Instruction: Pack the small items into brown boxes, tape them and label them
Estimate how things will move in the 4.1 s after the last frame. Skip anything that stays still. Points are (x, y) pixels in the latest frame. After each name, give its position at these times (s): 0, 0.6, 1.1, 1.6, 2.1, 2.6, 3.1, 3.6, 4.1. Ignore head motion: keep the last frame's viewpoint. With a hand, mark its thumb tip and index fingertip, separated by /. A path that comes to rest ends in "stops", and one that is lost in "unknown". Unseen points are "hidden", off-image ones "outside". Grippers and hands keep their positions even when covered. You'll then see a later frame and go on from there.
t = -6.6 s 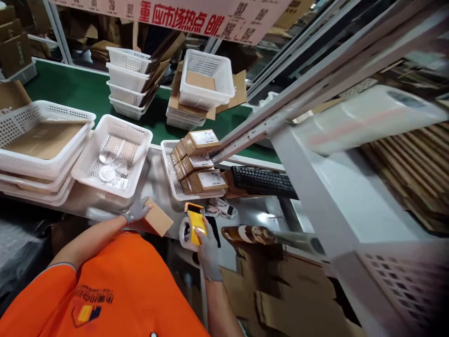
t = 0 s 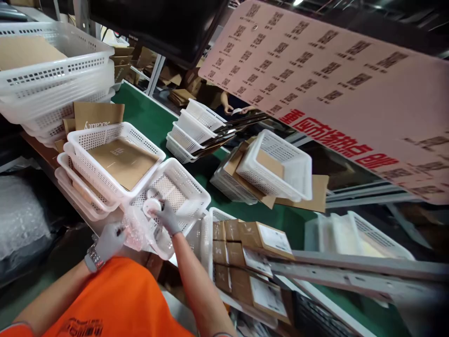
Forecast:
bunch of white round items: (152, 207) (146, 209) (178, 240) (186, 257) (195, 261) (186, 259) (186, 259) (188, 260) (204, 294)
clear bubble wrap bag: (139, 231) (142, 227) (177, 242) (186, 257) (195, 261) (186, 258) (186, 255) (190, 253) (202, 281)
left hand: (130, 228)/(121, 236) (136, 229)/(128, 231) (162, 232)/(154, 233) (178, 236)/(174, 242) (181, 254)/(179, 257) (171, 251)/(175, 252) (179, 259)/(182, 255) (185, 274)/(183, 277) (208, 288)/(206, 295)
right hand: (150, 206)/(157, 203) (149, 199)/(154, 196) (184, 242)/(178, 240) (178, 257)/(192, 254) (190, 267)/(199, 262) (179, 269)/(187, 260) (182, 268)/(188, 261) (183, 272)/(185, 268) (192, 298)/(198, 271)

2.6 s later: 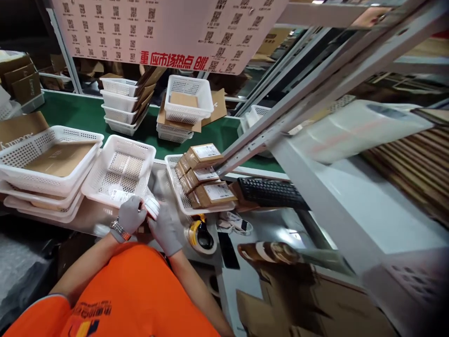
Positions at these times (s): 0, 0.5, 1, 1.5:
bunch of white round items: (151, 205) (150, 205) (153, 205) (165, 217)
clear bubble wrap bag: (151, 204) (150, 202) (152, 199) (161, 210)
left hand: (139, 206)/(142, 205) (146, 208)/(146, 204) (153, 215)/(154, 218) (163, 211)/(164, 216)
right hand: (149, 214)/(152, 205) (150, 213)/(153, 205) (155, 216)/(155, 212) (159, 225)/(161, 207)

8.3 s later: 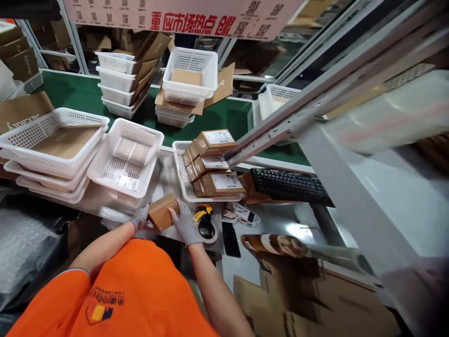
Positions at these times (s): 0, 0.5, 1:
small brown cardboard box: (163, 213) (151, 214) (141, 207)
right hand: (173, 209)/(176, 198) (130, 182)/(132, 179) (128, 175)/(130, 174)

